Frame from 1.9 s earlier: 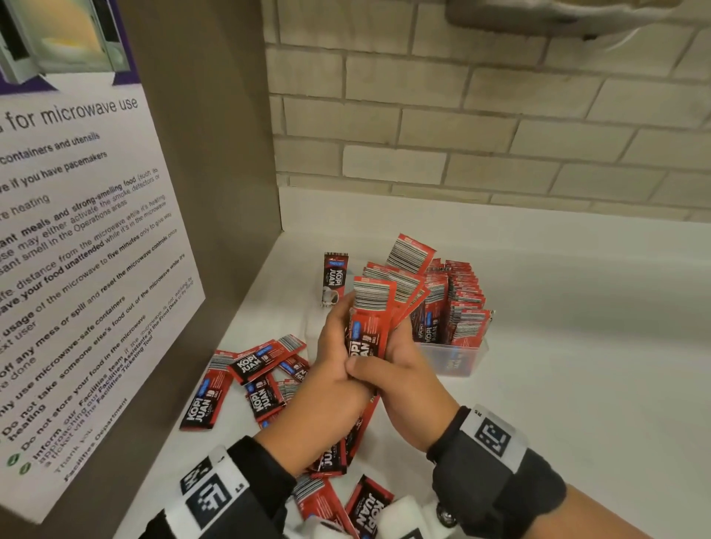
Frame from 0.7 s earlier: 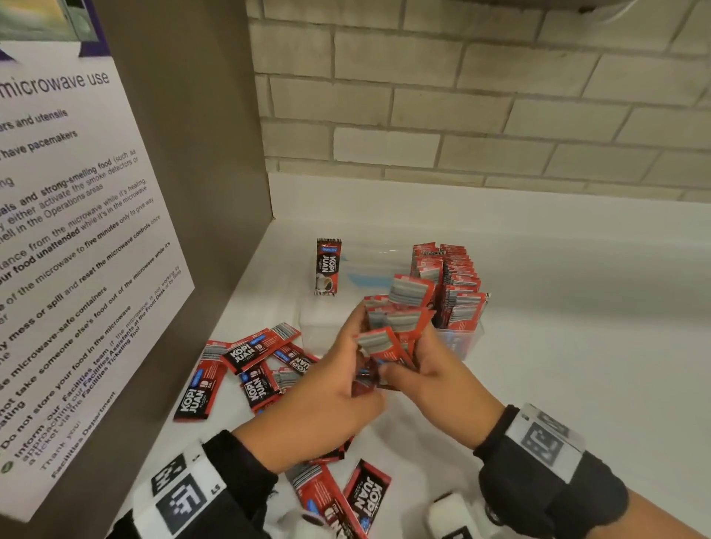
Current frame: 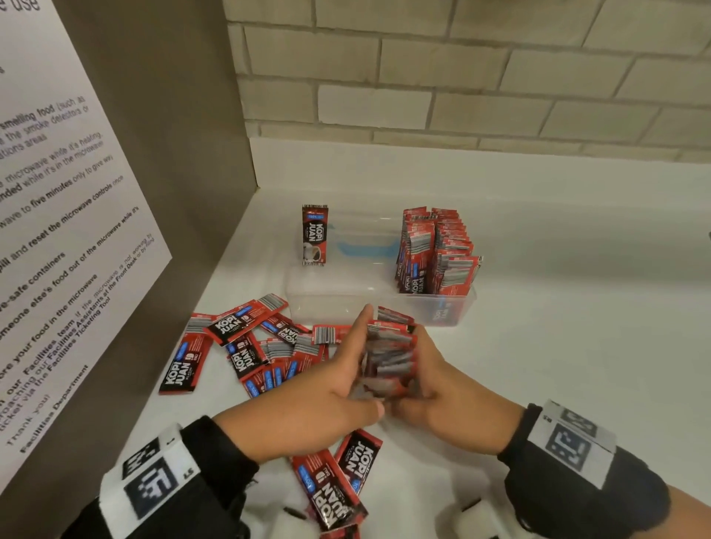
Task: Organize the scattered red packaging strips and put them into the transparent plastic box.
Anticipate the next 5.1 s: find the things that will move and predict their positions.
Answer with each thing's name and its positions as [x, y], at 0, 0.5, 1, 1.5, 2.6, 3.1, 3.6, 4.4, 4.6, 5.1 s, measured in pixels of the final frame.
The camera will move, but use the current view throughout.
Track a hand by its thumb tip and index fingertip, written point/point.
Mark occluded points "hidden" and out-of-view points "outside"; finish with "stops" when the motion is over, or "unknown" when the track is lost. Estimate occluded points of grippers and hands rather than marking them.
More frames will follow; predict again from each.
bunch of red coffee sachets: [389, 353] [380, 348] [381, 347] [388, 346] [389, 234] [395, 251] [413, 277] [422, 268] stops
left hand: [395, 404]/[374, 295] [379, 391]/[388, 299] [369, 387]/[387, 305] [371, 398]/[381, 305] [396, 262]/[381, 212] [408, 277]/[389, 223] [390, 291]/[399, 289] [406, 295]/[425, 281] [406, 294]/[438, 272] [418, 287]/[428, 239]
right hand: [379, 398]/[373, 320] [362, 401]/[366, 319] [373, 362]/[369, 322] [367, 381]/[367, 325] [382, 232]/[375, 221] [403, 244]/[395, 241] [409, 276]/[389, 262] [478, 237]/[444, 244] [486, 239]/[442, 242] [489, 236]/[443, 232]

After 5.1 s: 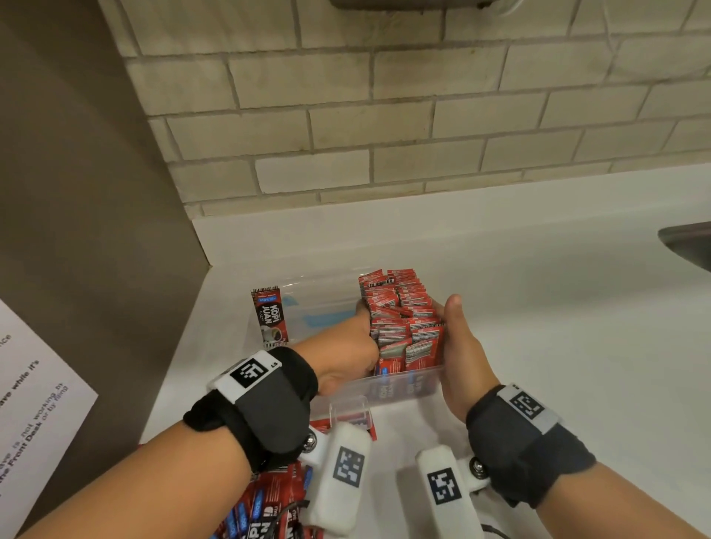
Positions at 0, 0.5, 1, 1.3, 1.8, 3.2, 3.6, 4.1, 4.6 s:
bunch of red coffee sachets: outside outside outside outside outside [297, 531] outside outside [261, 449]
left hand: [387, 363]/[390, 303] [393, 359]/[385, 297] [351, 354]/[359, 304] [283, 342]/[315, 296] [221, 528]/[235, 495] outside/[287, 481] outside outside/[204, 501] [280, 387]/[304, 358]
right hand: [449, 297]/[402, 297] [446, 297]/[399, 304] [475, 252]/[445, 246] [400, 322]/[384, 321] outside outside/[320, 503] outside/[267, 526] outside/[321, 488] [268, 433]/[276, 373]

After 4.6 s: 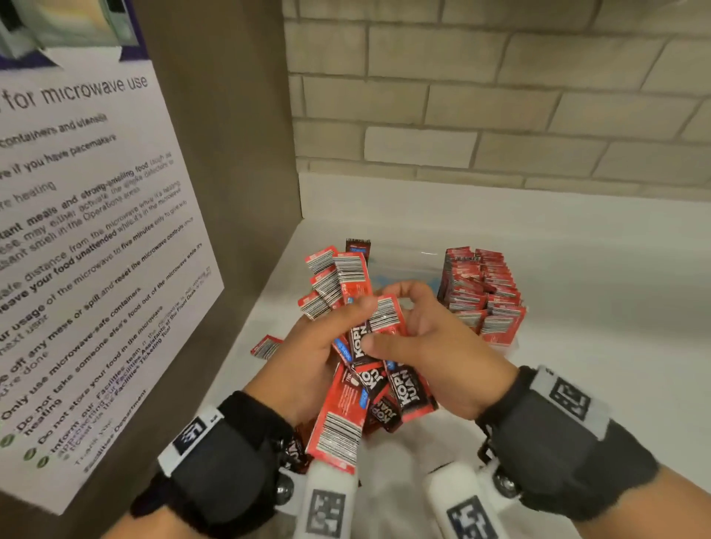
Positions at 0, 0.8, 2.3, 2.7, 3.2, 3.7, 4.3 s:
bunch of red coffee sachets: [358, 350] [353, 320] [340, 281] [355, 289] [372, 278] [359, 278] [352, 290]
left hand: [386, 304]/[396, 296] [359, 278]/[386, 275] [378, 266]/[284, 179] [382, 269]/[351, 221] [391, 263]/[380, 216] [382, 269]/[359, 205] [377, 272]/[354, 236]
right hand: [360, 344]/[372, 300] [343, 321]/[371, 289] [345, 357]/[340, 280] [338, 347]/[344, 297] [363, 327]/[364, 297] [351, 336]/[361, 311] [359, 301]/[340, 305]

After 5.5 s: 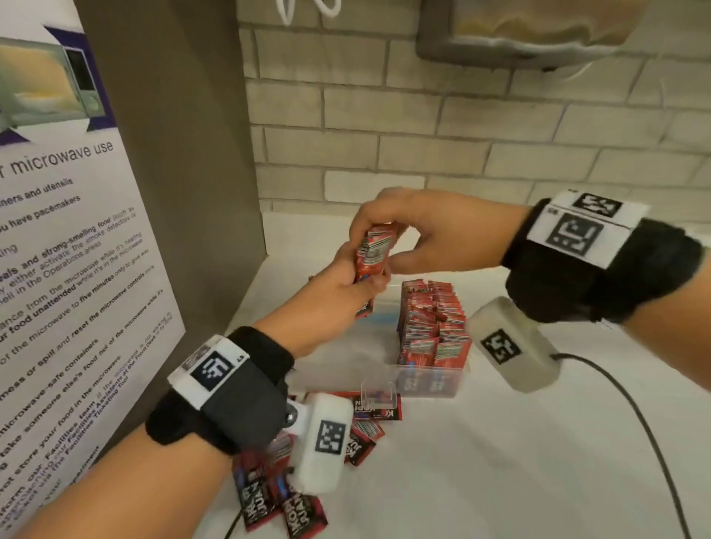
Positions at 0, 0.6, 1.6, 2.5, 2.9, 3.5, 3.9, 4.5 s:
bunch of red coffee sachets: [372, 263] [379, 283] [388, 314] stops
bunch of red coffee sachets: [302, 458] [302, 458] [302, 458] [302, 458] [302, 458] [290, 471] [300, 508] [316, 525]
left hand: [385, 269]/[385, 236] [389, 300]/[359, 270] [388, 338]/[382, 343] [372, 330]/[370, 332] [286, 339]/[302, 326] [267, 501]/[286, 396] [282, 500]/[269, 453] [256, 492]/[273, 470]
right hand: [378, 266]/[345, 241] [383, 276]/[371, 274] [383, 272]/[368, 257] [412, 256]/[399, 250] [353, 438]/[334, 428] [347, 461]/[314, 428] [347, 481]/[312, 444] [371, 525]/[359, 471]

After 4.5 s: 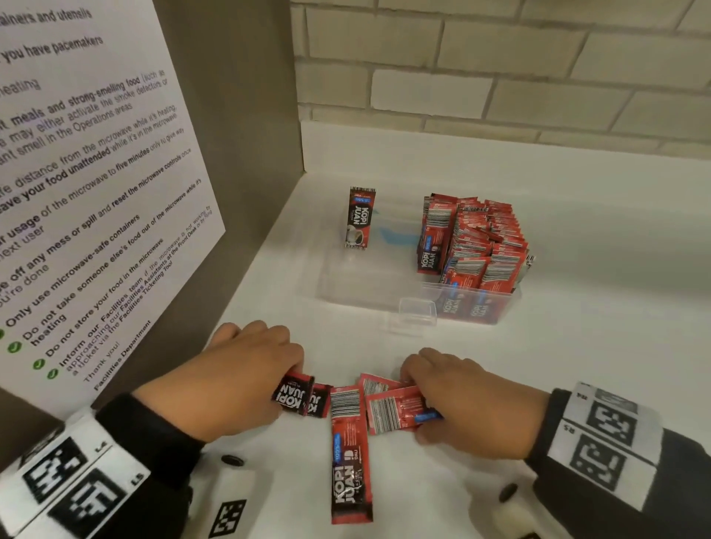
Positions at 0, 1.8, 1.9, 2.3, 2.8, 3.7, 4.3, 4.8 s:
bunch of red coffee sachets: [350, 417] [359, 254] [365, 234] [388, 214] [388, 150] [415, 154] [413, 153] [406, 166]
left hand: [293, 384]/[309, 368] [357, 263]/[359, 201] [359, 246]/[375, 194] [405, 192]/[401, 170] [386, 142]/[383, 131] [432, 150]/[403, 77] [439, 146]/[414, 97] [440, 190]/[422, 99]

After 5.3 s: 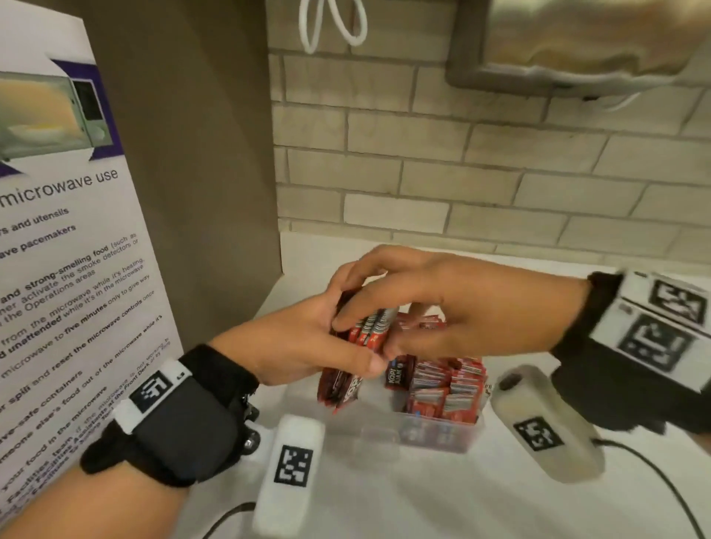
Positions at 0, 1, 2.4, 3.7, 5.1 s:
bunch of red coffee sachets: [353, 356] [386, 364] [412, 377] [415, 371] [415, 371]
left hand: [376, 373]/[399, 303] [387, 382]/[388, 346] [399, 308]/[444, 342] [385, 299]/[391, 317] [427, 384]/[440, 382]
right hand: [386, 348]/[328, 318] [396, 343]/[372, 338] [496, 336]/[446, 335] [517, 324]/[486, 319] [464, 400]/[456, 384]

